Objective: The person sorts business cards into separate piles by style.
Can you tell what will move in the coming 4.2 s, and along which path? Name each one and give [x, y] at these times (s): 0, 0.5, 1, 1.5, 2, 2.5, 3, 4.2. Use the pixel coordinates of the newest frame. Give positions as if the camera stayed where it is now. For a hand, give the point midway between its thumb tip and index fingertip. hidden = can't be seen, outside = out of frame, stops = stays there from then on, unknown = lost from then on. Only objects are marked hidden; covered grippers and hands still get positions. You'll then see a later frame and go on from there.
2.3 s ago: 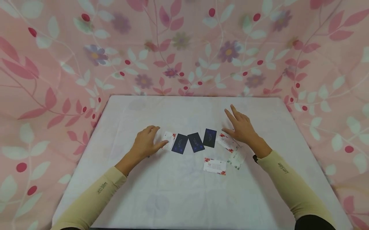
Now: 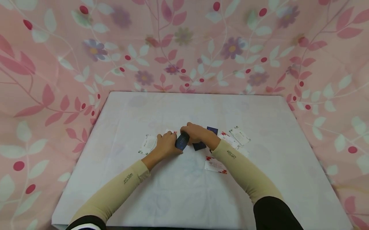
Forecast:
dark blue business card: [182, 141] [183, 141] [183, 142] [183, 142] [182, 142] [173, 137] [161, 126] [152, 120]
left hand: [178, 146] [178, 145] [178, 146] [178, 146] [176, 145] [166, 139] [154, 127] [144, 120]
right hand: [183, 140] [184, 140] [184, 142] [186, 141] [184, 141] [176, 138] [166, 126] [156, 120]

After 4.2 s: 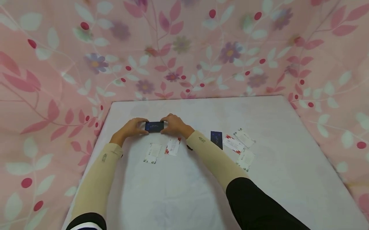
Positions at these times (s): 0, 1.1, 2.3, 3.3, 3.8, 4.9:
right hand: [158, 127] [159, 127] [159, 126] [160, 126] [159, 125] [199, 122]

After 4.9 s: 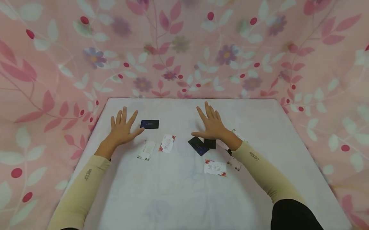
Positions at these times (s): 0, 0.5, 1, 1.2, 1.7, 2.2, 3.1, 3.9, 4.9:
left hand: [138, 121] [149, 123] [172, 131] [180, 132] [195, 138] [197, 142] [193, 146] [192, 147] [191, 143]
right hand: [194, 121] [208, 127] [212, 135] [212, 139] [211, 142] [207, 150] [206, 153] [205, 152] [203, 147]

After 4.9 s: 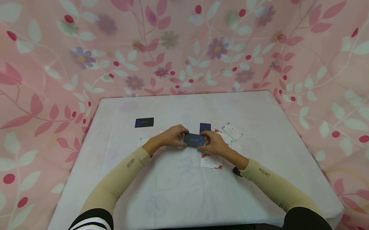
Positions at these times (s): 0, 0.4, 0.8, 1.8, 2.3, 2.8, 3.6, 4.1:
dark blue business card: [194, 140] [191, 140] [187, 138] [160, 124] [150, 121] [145, 122] stops
left hand: [186, 140] [184, 140] [180, 140] [154, 126] [143, 123] [138, 122] stops
right hand: [198, 142] [195, 142] [192, 140] [164, 125] [154, 122] [149, 122] stops

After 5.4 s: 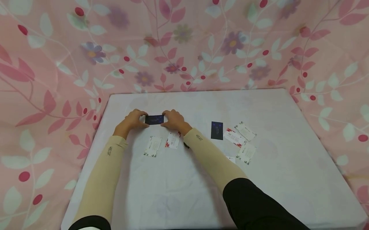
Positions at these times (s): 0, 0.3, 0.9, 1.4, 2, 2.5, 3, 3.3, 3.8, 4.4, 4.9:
left hand: [146, 121] [146, 121] [147, 120] [147, 120] [147, 119] [147, 116] [145, 113] [144, 117] [143, 120] [148, 123] [157, 124]
right hand: [160, 120] [160, 120] [160, 120] [160, 120] [160, 118] [160, 118] [168, 116] [175, 119] [197, 116] [228, 118] [241, 121]

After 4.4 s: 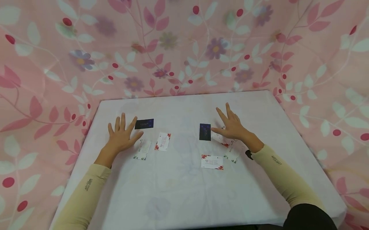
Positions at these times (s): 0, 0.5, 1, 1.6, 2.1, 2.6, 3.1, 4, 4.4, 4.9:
left hand: [137, 126] [146, 127] [173, 129] [200, 131] [206, 133] [201, 133] [196, 133] [194, 131] stops
right hand: [214, 119] [226, 122] [226, 123] [218, 119] [211, 122] [207, 125] [205, 128] stops

